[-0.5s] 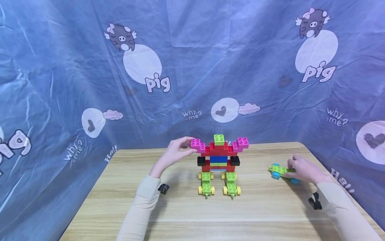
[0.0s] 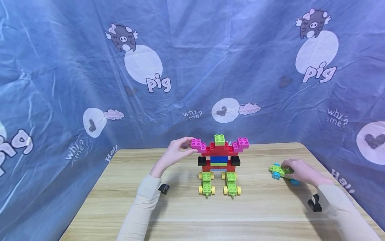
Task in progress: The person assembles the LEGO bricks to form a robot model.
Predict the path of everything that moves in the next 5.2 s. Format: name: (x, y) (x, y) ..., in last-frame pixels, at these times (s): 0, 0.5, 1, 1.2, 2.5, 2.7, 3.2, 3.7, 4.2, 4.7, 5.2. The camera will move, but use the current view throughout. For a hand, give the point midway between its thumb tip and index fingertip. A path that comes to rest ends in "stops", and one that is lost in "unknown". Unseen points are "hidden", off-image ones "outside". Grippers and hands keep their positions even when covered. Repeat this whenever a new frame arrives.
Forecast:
green LEGO car base with blue wheels: (285, 173) (286, 173) (286, 157) (284, 149) (248, 129) (243, 129) (230, 130) (222, 134) stops
right hand: (288, 175) (290, 174) (291, 159) (290, 151) (253, 130) (248, 130) (233, 133) (225, 137) (222, 138) stops

